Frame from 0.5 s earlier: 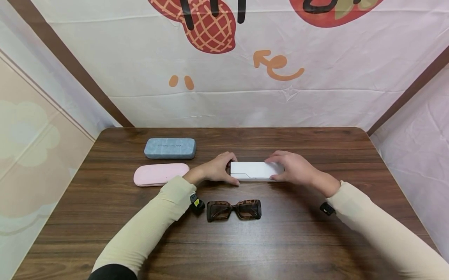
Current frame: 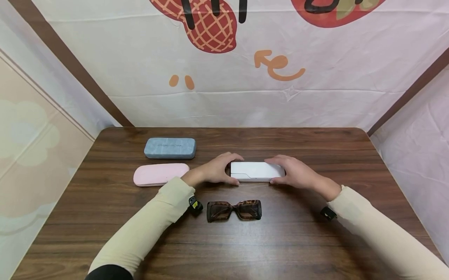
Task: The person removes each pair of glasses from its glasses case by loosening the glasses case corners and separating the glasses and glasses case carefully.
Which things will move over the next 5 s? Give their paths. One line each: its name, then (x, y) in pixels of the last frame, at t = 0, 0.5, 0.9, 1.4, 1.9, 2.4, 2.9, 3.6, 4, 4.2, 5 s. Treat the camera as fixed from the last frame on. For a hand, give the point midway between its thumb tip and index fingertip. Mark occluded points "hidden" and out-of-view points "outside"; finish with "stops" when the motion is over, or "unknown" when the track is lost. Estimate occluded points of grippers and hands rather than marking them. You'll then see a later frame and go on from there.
white rectangular glasses case: (257, 172) (257, 172) (257, 172) (258, 170) (263, 159) (269, 146) (274, 137) (277, 132) stops
left hand: (233, 172) (234, 170) (233, 171) (234, 169) (240, 158) (247, 144) (252, 138) (254, 133) (254, 134) (255, 133) (255, 131)
right hand: (258, 170) (259, 170) (259, 170) (260, 168) (267, 156) (274, 143) (278, 135) (281, 130) stops

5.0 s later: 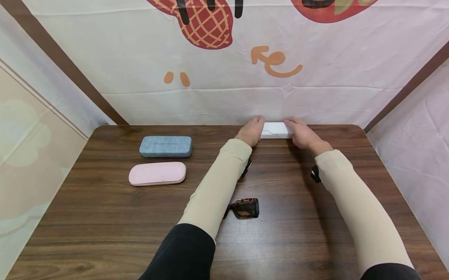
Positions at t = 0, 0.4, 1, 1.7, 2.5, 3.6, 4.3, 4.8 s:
left hand: (252, 129) (252, 126) (254, 129) (258, 131) (260, 133) (242, 142) (228, 148) (213, 150)
right hand: (279, 127) (278, 127) (278, 129) (276, 130) (273, 131) (260, 141) (243, 151) (233, 156)

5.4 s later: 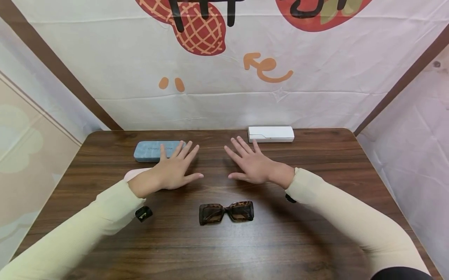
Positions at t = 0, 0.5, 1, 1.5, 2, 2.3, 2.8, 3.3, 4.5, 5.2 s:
pink glasses case: (137, 173) (137, 173) (137, 173) (137, 173) (137, 173) (165, 173) (167, 172) (166, 174) (164, 176) (172, 170)
left hand: (192, 159) (176, 161) (154, 163) (139, 172) (131, 178) (135, 179) (137, 177) (136, 177) (135, 178) (144, 174)

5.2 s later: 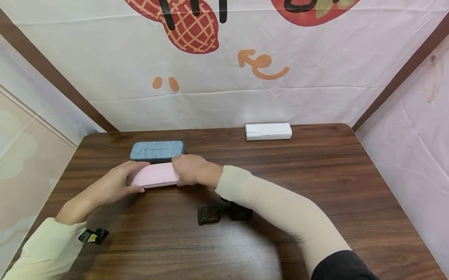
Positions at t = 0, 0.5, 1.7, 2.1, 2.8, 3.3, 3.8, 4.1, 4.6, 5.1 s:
pink glasses case: (155, 175) (166, 172) (205, 167) (216, 167) (224, 168) stops
left hand: (139, 176) (150, 172) (185, 168) (197, 168) (206, 167) stops
right hand: (169, 175) (179, 171) (213, 168) (223, 167) (231, 167) (231, 167) stops

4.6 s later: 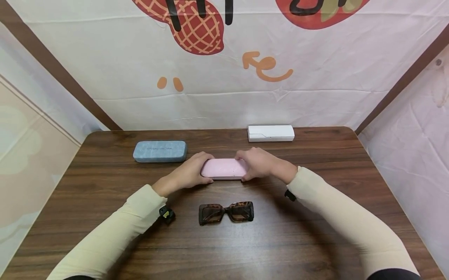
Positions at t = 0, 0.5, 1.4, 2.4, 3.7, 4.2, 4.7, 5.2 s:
right hand: (230, 170) (230, 170) (230, 165) (232, 164) (233, 154) stops

